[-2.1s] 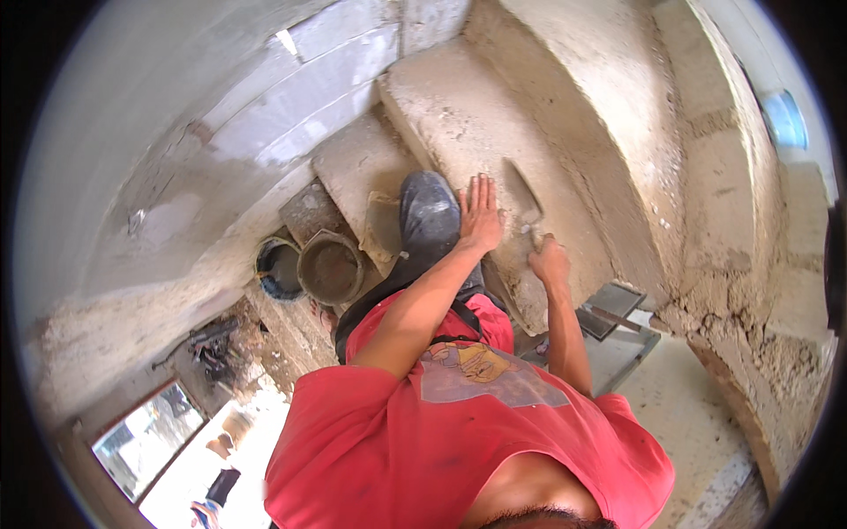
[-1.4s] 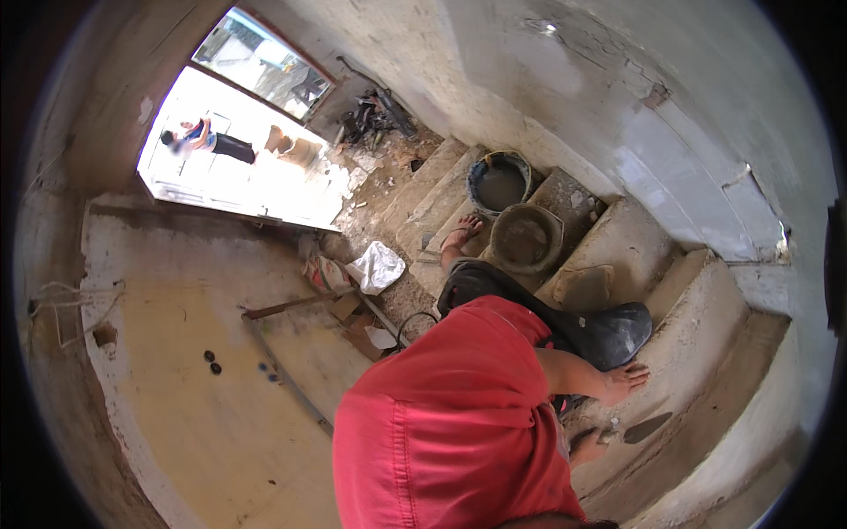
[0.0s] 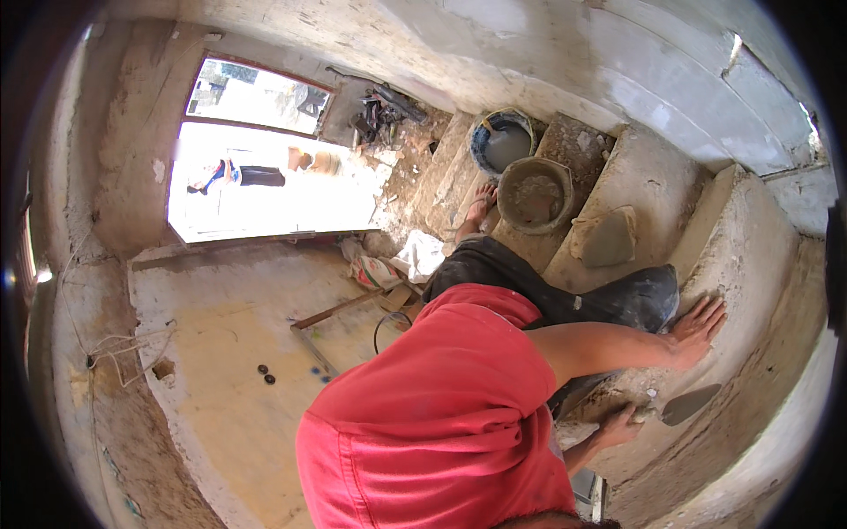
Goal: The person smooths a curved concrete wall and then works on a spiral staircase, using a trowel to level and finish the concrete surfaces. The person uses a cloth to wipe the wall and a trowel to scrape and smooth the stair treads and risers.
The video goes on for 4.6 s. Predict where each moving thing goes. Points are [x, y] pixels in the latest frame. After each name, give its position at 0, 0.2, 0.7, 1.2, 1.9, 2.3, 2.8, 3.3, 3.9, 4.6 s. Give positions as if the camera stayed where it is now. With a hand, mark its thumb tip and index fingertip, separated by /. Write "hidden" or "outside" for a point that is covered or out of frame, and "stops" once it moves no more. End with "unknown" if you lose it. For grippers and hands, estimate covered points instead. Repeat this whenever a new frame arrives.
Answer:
pointed metal trowel: [674, 411] [674, 409] [700, 397] [690, 420] [684, 452] [684, 447] [697, 424] [703, 417] [740, 383] [745, 365]
left hand: [706, 352]/[722, 317] [702, 351]/[719, 321] [699, 350]/[717, 323] [689, 352]/[705, 327] [693, 342]/[712, 320] [691, 342]/[710, 319] unknown
right hand: [635, 403]/[643, 410] [634, 406]/[642, 413] [656, 401]/[666, 409] [663, 420]/[676, 427] [650, 449]/[656, 458] [651, 445]/[661, 453] [666, 431]/[676, 438] [672, 424]/[683, 431] [702, 397]/[710, 404] [714, 383]/[720, 388]

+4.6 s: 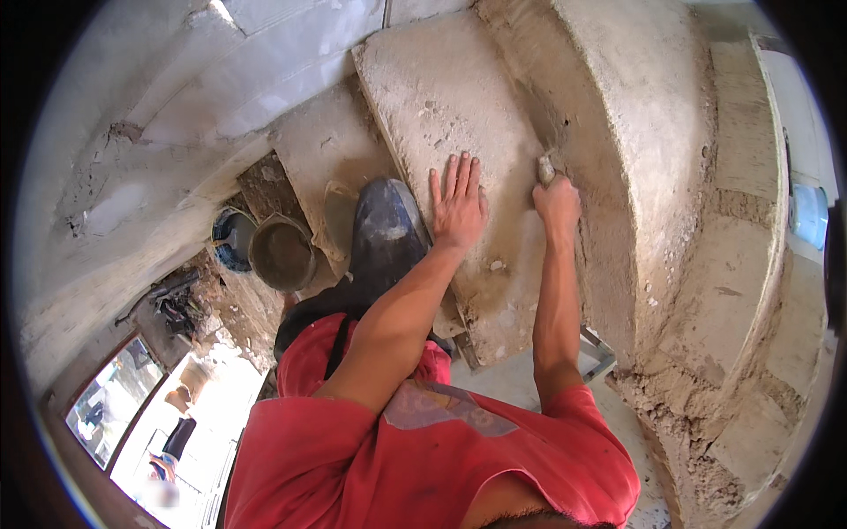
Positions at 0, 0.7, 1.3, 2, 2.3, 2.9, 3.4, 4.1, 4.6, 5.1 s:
pointed metal trowel: [549, 140] [501, 144] [484, 135] [460, 106] [470, 77] [474, 111] [480, 171] [549, 257] [516, 316] [505, 249]
left hand: [481, 192]/[474, 160] [480, 192]/[472, 158] [444, 164]/[417, 140] [433, 165]/[430, 142] [435, 158]/[426, 139] [458, 152]/[447, 131] [460, 151]/[440, 129] [428, 167]/[416, 144] [429, 194]/[418, 179] [409, 197]/[406, 185]
right hand: [541, 185]/[553, 178] [516, 202]/[526, 191] [481, 194]/[498, 178] [458, 161]/[478, 143] [462, 138]/[475, 127] [484, 169]/[494, 152] [492, 231]/[504, 213] [510, 296]/[527, 295] [463, 335]/[478, 340] [458, 287]/[479, 288]

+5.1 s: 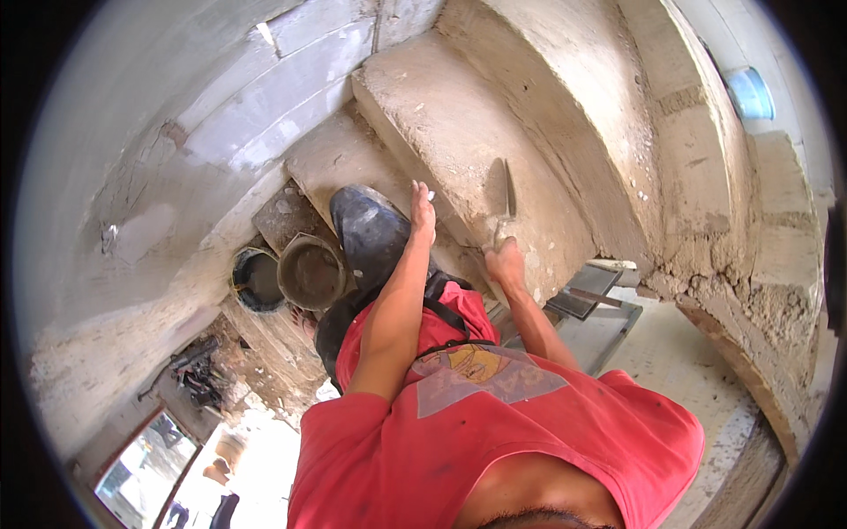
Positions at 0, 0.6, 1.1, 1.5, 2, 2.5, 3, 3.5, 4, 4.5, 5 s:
pointed metal trowel: [511, 204] [467, 187] [461, 152] [473, 142] [476, 173] [445, 166] [418, 115] [430, 75] [488, 105] [526, 130] [533, 126]
left hand: [421, 182]/[414, 181] [418, 173]/[419, 175] [409, 173]/[412, 171] [413, 171]/[416, 170] [415, 171]/[418, 169] [417, 169]/[422, 167] [421, 168]/[430, 165] [430, 169]/[433, 163] [464, 164]/[441, 142] [471, 173]/[454, 142] [471, 174]/[454, 143]
right hand: [482, 247]/[499, 247] [474, 233]/[490, 222] [463, 199]/[480, 189] [469, 192]/[486, 179] [477, 227]/[493, 217] [461, 207]/[475, 192] [435, 155]/[449, 145] [434, 127]/[445, 118] [491, 154]/[502, 148] [531, 173]/[539, 164] [538, 174]/[545, 168]

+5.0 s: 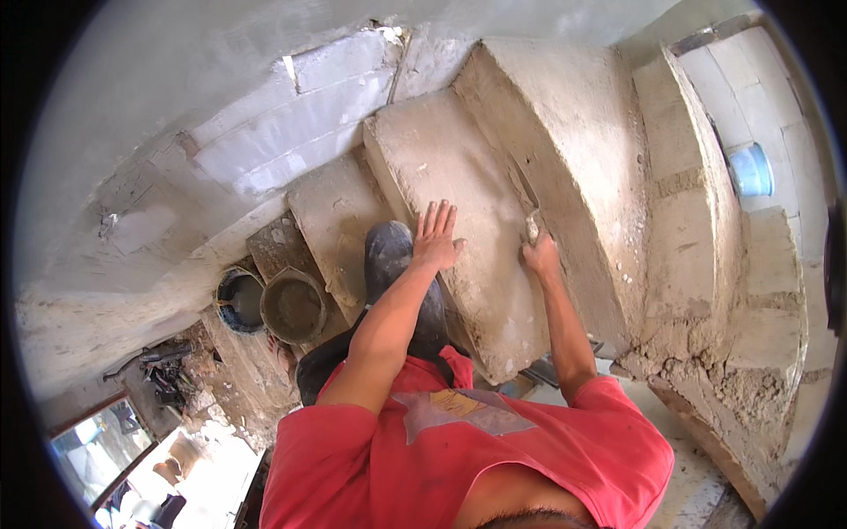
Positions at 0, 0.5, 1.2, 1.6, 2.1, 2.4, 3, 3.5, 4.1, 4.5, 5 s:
pointed metal trowel: [531, 198] [538, 224] [535, 257] [512, 232] [505, 230] [505, 234] [489, 117] [465, 111] [473, 111] [458, 115] [435, 122]
right hand: [528, 247]/[536, 241] [538, 268]/[546, 256] [528, 299]/[536, 293] [511, 284]/[518, 276] [498, 279]/[506, 275] [490, 278]/[503, 280] [472, 161]/[486, 148] [461, 144]/[469, 130] [466, 147]/[475, 134] [459, 149]/[466, 132] [445, 159]/[451, 142]

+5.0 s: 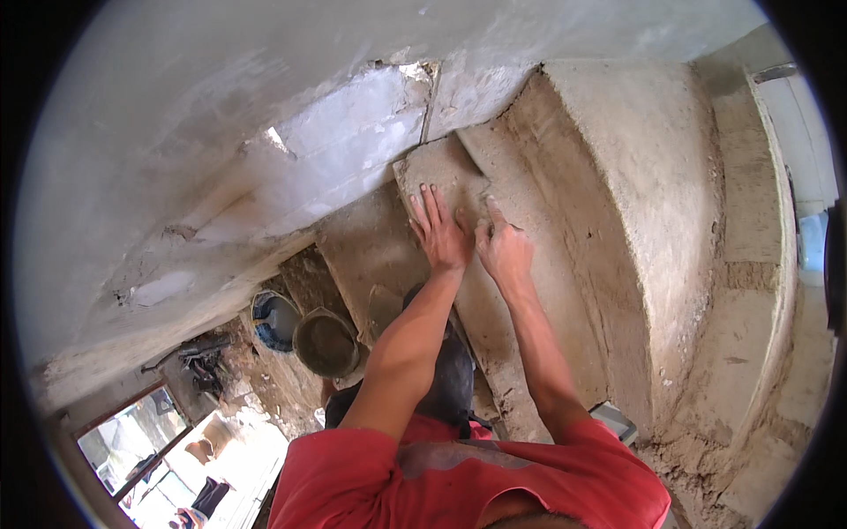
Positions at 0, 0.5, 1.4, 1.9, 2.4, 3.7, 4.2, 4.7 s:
pointed metal trowel: [480, 171] [507, 169] [454, 191] [475, 181] [518, 163] [522, 266] [481, 340] [519, 310]
left hand: [459, 212]/[432, 188] [460, 211]/[428, 187] [450, 213]/[415, 196] [449, 211]/[415, 196] [447, 211]/[413, 196] [425, 229]/[416, 219] [448, 287]/[451, 279] [426, 291]/[440, 278]
right hand: [490, 221]/[499, 197] [498, 224]/[508, 201] [501, 227]/[494, 203] [509, 228]/[506, 203] [527, 221]/[533, 197] [498, 319]/[511, 298] [492, 382]/[504, 360] [495, 372]/[511, 351]

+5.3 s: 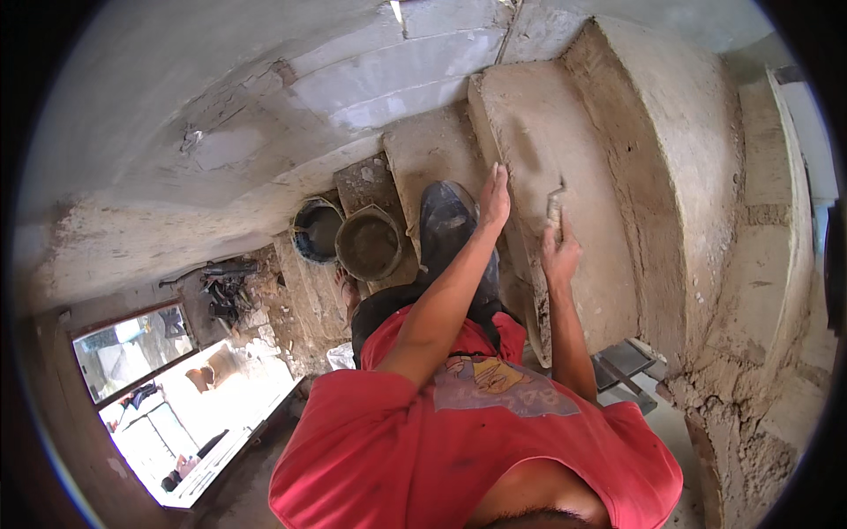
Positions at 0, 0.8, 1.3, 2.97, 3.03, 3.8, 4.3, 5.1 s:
pointed metal trowel: [560, 176] [570, 179] [575, 181] [516, 114] [521, 107] [531, 99] [534, 106] [548, 92]
left hand: [499, 172]/[489, 162] [459, 205]/[439, 182] [530, 233]/[532, 197] [533, 239]/[537, 209] [533, 240]/[537, 211] [534, 236]/[538, 206] [534, 234]/[538, 206] [523, 237]/[532, 204]
right hand: [547, 225]/[560, 212] [556, 224]/[568, 217] [571, 218]/[563, 214] [531, 136]/[537, 126] [533, 132]/[538, 128] [534, 115]/[543, 106] [536, 127]/[543, 122] [553, 112]/[562, 109]

